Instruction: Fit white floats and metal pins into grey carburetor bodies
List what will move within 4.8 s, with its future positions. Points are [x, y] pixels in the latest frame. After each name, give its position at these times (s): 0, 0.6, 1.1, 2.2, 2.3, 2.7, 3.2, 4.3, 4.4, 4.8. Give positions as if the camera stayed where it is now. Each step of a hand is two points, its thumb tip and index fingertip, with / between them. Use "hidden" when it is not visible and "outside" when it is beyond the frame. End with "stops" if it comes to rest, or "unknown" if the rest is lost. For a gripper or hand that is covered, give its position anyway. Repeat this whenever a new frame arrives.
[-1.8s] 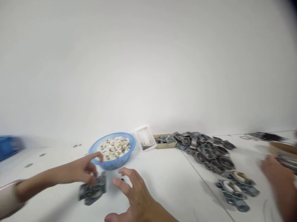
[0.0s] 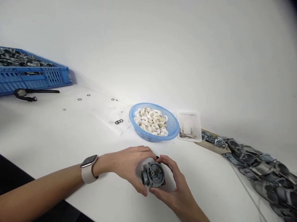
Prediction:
grey carburetor body: [154, 175] [158, 179] [156, 179] [158, 182] [157, 183] [156, 182] [155, 181] [158, 182] stops
white plastic float: hidden hidden hidden [156, 126] [156, 126] [161, 127] [158, 180] stops
left hand: [147, 197]/[159, 165] [152, 195]/[158, 162] [154, 208]/[160, 169] [154, 200]/[166, 170] [153, 199]/[166, 169] [155, 210]/[162, 168] [155, 206]/[158, 170] [160, 192]/[160, 174] stops
right hand: [154, 185]/[160, 156] [181, 159]/[176, 148] [162, 123]/[157, 119] [154, 126]/[155, 124] [153, 127]/[154, 125] [160, 132]/[163, 129] [162, 189]/[157, 177] [177, 133]/[178, 130] [177, 133]/[178, 130] [182, 133]/[182, 131]

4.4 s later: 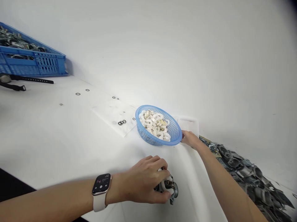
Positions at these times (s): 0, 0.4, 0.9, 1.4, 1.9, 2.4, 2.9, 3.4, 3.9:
small metal pin: hidden hidden [183, 138] [184, 155] [176, 179] [174, 180] [175, 183] [173, 185] [175, 187]
left hand: [169, 196]/[167, 179] [169, 196]/[167, 179] [169, 195]/[168, 180] [167, 194]/[169, 180] [164, 189]/[172, 180] [165, 189]/[174, 180] stops
right hand: [177, 137]/[177, 134] [180, 137]/[180, 135] [183, 136]/[183, 135] [184, 151]/[182, 152] [177, 174]/[175, 175] [177, 176]/[174, 177] [177, 179]/[173, 175] [176, 193]/[171, 177] [176, 196]/[174, 184]

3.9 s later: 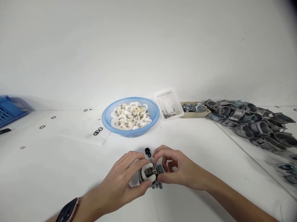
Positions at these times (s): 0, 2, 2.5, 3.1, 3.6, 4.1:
grey carburetor body: [151, 175] outside outside outside hidden hidden
white plastic float: [148, 172] hidden hidden outside hidden hidden
left hand: [148, 178]/[153, 165] [138, 176]/[141, 163] unknown
right hand: [158, 180]/[155, 168] outside unknown

